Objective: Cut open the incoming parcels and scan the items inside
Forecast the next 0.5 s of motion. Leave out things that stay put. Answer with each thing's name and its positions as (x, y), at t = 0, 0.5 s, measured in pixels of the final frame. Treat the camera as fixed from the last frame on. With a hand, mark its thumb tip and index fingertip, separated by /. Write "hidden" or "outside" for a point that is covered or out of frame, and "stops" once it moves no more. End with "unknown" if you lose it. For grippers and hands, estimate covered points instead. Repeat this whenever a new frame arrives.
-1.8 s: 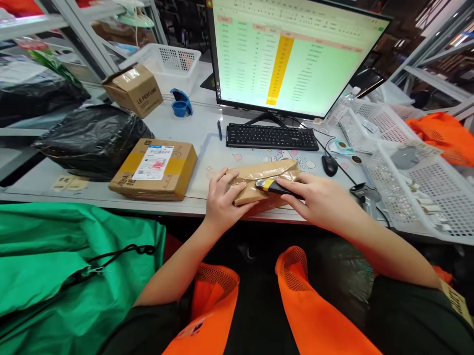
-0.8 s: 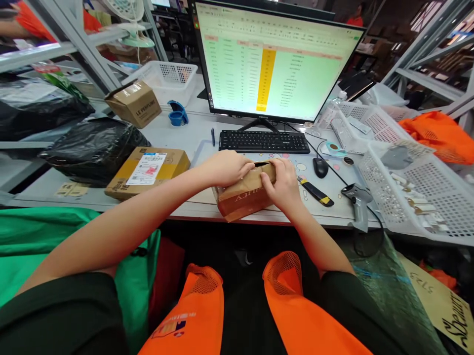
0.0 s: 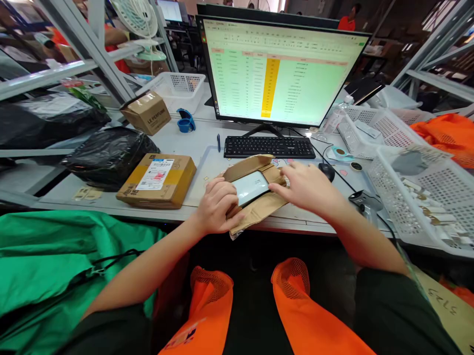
left hand: (242, 213)/(235, 209) (224, 202)/(221, 199)
right hand: (266, 188)/(277, 186) (297, 174)/(287, 178)

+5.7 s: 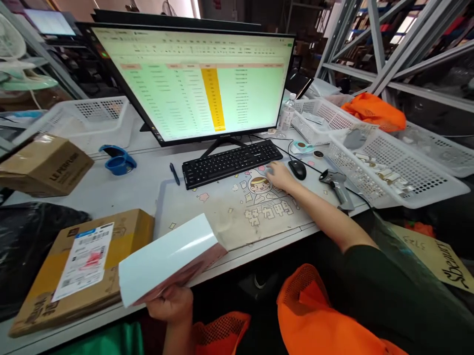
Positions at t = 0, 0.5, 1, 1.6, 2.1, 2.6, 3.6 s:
left hand: (171, 275)/(164, 275) (172, 281)/(168, 275) (170, 278)/(160, 272) (174, 277)/(164, 274) (172, 280)/(167, 284) (171, 278)/(163, 286) (172, 286)/(158, 275)
right hand: (269, 171)/(267, 167) (254, 163)/(260, 158) (261, 166)/(263, 159) (259, 167)/(260, 163) (255, 168)/(256, 160) (239, 156)/(244, 151) (254, 170)/(257, 163)

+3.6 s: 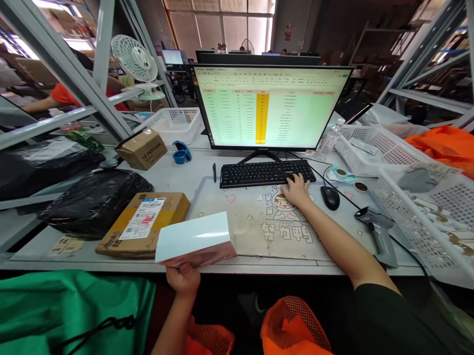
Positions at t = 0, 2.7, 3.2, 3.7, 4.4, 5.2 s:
black and yellow utility knife: hidden (327, 236) (327, 236) (327, 236) (314, 247) (295, 263)
yellow-taped cardboard parcel: (144, 224) (137, 243) (195, 254) (185, 226) (201, 225) (240, 219)
grey barcode scanner: (378, 232) (378, 229) hidden hidden (392, 244) (392, 244)
left hand: (186, 263)/(179, 250) (135, 271)/(98, 286) (197, 301)/(143, 288) (185, 258)/(150, 246) (179, 243)/(184, 223) (263, 245)/(251, 222)
right hand: (282, 185)/(286, 179) (370, 238)/(382, 237) unknown

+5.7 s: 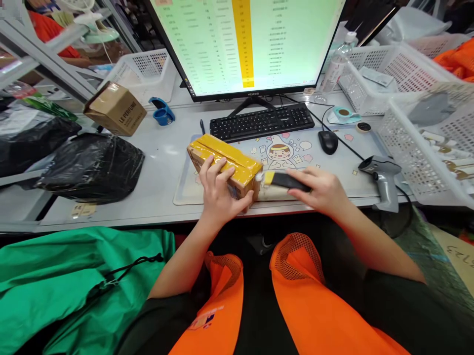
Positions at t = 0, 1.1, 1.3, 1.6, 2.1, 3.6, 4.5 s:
black and yellow utility knife: (286, 180) (262, 195) (262, 193) (263, 192) (265, 185) (286, 159) (307, 167)
yellow-taped cardboard parcel: (225, 165) (206, 166) (207, 166) (206, 164) (204, 165) (224, 173) (221, 178)
left hand: (250, 189)/(237, 171) (237, 192)/(219, 172) (234, 190)/(219, 170) (235, 190)/(219, 170) (234, 190)/(218, 173) (220, 168)/(212, 159) (214, 194)/(215, 187)
right hand: (292, 186)/(289, 168) (266, 206)/(261, 186) (265, 202)/(260, 183) (267, 199)/(261, 181) (270, 185)/(267, 169) (271, 167)/(269, 158) (239, 187)/(235, 184)

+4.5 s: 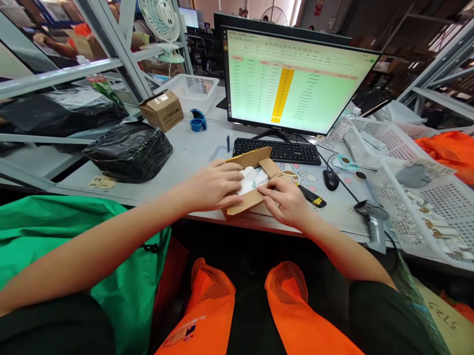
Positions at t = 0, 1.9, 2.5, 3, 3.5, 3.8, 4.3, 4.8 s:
yellow-taped cardboard parcel: (250, 182) (258, 184) (253, 192) (248, 192) (244, 193) (253, 191) (269, 179) (271, 183)
white packing padding: (252, 179) (253, 183) (248, 180) (367, 191) hidden hidden hidden hidden
white Sbeauty product box: hidden (247, 188) hidden hidden (238, 196) (240, 188) hidden hidden
left hand: (245, 193)/(242, 189) (258, 195)/(252, 190) (240, 183)/(256, 172) unknown
right hand: (264, 193)/(258, 191) (371, 232)/(369, 218) (243, 191)/(245, 165) (369, 198)/(375, 182) unknown

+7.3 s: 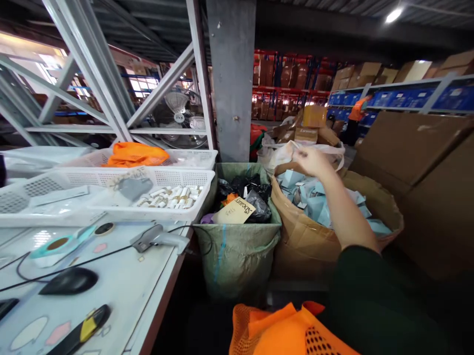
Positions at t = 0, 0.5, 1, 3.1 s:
right hand: (293, 155)/(295, 154) (235, 228)/(233, 228) (160, 248)/(170, 239) unknown

